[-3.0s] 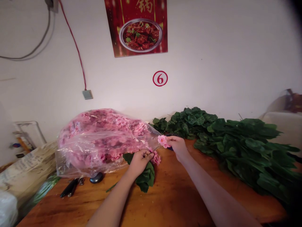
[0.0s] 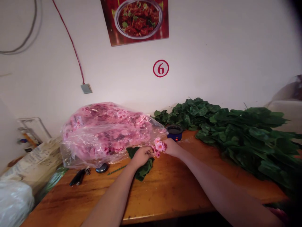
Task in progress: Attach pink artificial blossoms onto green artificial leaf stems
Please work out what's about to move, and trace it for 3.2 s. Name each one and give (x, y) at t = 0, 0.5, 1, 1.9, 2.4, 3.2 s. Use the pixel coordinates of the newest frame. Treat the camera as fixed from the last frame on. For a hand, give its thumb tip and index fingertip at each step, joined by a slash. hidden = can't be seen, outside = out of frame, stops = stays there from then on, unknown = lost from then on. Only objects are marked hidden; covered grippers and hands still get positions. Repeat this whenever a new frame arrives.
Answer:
pink blossom sprig: (159, 146) (159, 146) (160, 147) (163, 134) (165, 136) (162, 157)
left hand: (156, 154)/(152, 156) (155, 155)/(151, 158) (155, 155)/(152, 158) (149, 147)/(149, 148) (156, 152)/(152, 153) (155, 158)/(154, 155)
right hand: (162, 150)/(163, 152) (162, 154)/(162, 155) (162, 154)/(162, 154) (162, 139)/(166, 142) (165, 140)/(169, 144) (135, 140)/(132, 132)

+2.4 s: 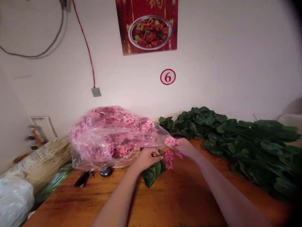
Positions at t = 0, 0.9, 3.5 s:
green artificial leaf stem: (151, 169) (152, 173) (155, 176)
pink blossom sprig: (172, 143) (168, 164) hidden
left hand: (163, 158)/(159, 160) (161, 165)/(160, 162) (166, 167)/(167, 155)
right hand: (171, 147)/(176, 151) (142, 145)/(138, 136) (170, 142)/(169, 142)

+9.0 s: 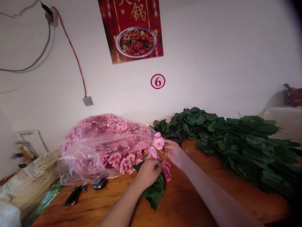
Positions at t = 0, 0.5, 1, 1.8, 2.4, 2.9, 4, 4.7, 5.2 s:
pink blossom sprig: (158, 143) (155, 150) (154, 157) (156, 160) (155, 159) (155, 160) (153, 163) stops
left hand: (163, 165)/(161, 172) (162, 159)/(162, 156) (159, 160)/(161, 158) (162, 167)/(163, 157) (159, 163)/(161, 156) (161, 163)/(164, 155) (160, 163)/(163, 157) (160, 163)/(163, 157) (159, 163)/(162, 161)
right hand: (162, 146)/(162, 142) (160, 155)/(157, 149) (159, 162)/(155, 154) (162, 162)/(160, 157) (161, 167)/(156, 160) (161, 165)/(160, 166) (154, 158)/(149, 157) (153, 171)/(147, 157) (153, 162)/(149, 161)

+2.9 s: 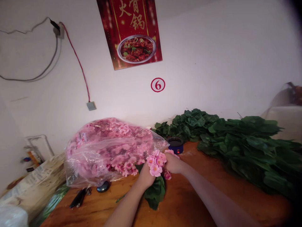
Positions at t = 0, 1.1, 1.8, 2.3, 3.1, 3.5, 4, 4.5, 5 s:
pink blossom sprig: (157, 162) (154, 165) (154, 163) (154, 165) (165, 154) (163, 156) (161, 158) stops
left hand: (162, 165)/(164, 157) (161, 165)/(164, 159) (161, 165)/(164, 159) (160, 165)/(163, 163) (163, 165)/(161, 164) (163, 165)/(160, 166) (165, 169)/(160, 166) (159, 165)/(158, 164) (158, 163)/(158, 165)
right hand: (163, 167)/(161, 168) (155, 160)/(151, 159) (154, 172)/(149, 160) (154, 163)/(150, 163) (162, 147)/(159, 147) unknown

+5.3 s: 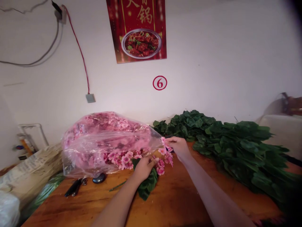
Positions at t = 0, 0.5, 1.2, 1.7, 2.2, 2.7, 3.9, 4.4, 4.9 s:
pink blossom sprig: (165, 142) (169, 133) (169, 135) (169, 135) (171, 132) (165, 150) stops
right hand: (165, 142)/(164, 141) (172, 133)/(168, 134) (171, 136)/(169, 138) (171, 136)/(168, 137) (173, 134)/(170, 133) (166, 150)/(167, 150) stops

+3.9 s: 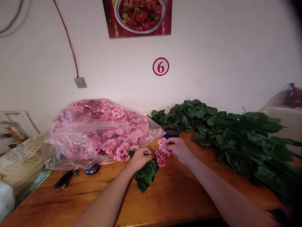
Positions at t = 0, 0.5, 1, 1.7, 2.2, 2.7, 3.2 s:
right hand: (163, 145)/(164, 146) (164, 143)/(164, 144) (164, 144)/(165, 144) (161, 154)/(160, 143) (162, 154)/(162, 153) (160, 155)/(163, 156) (160, 155)/(163, 157)

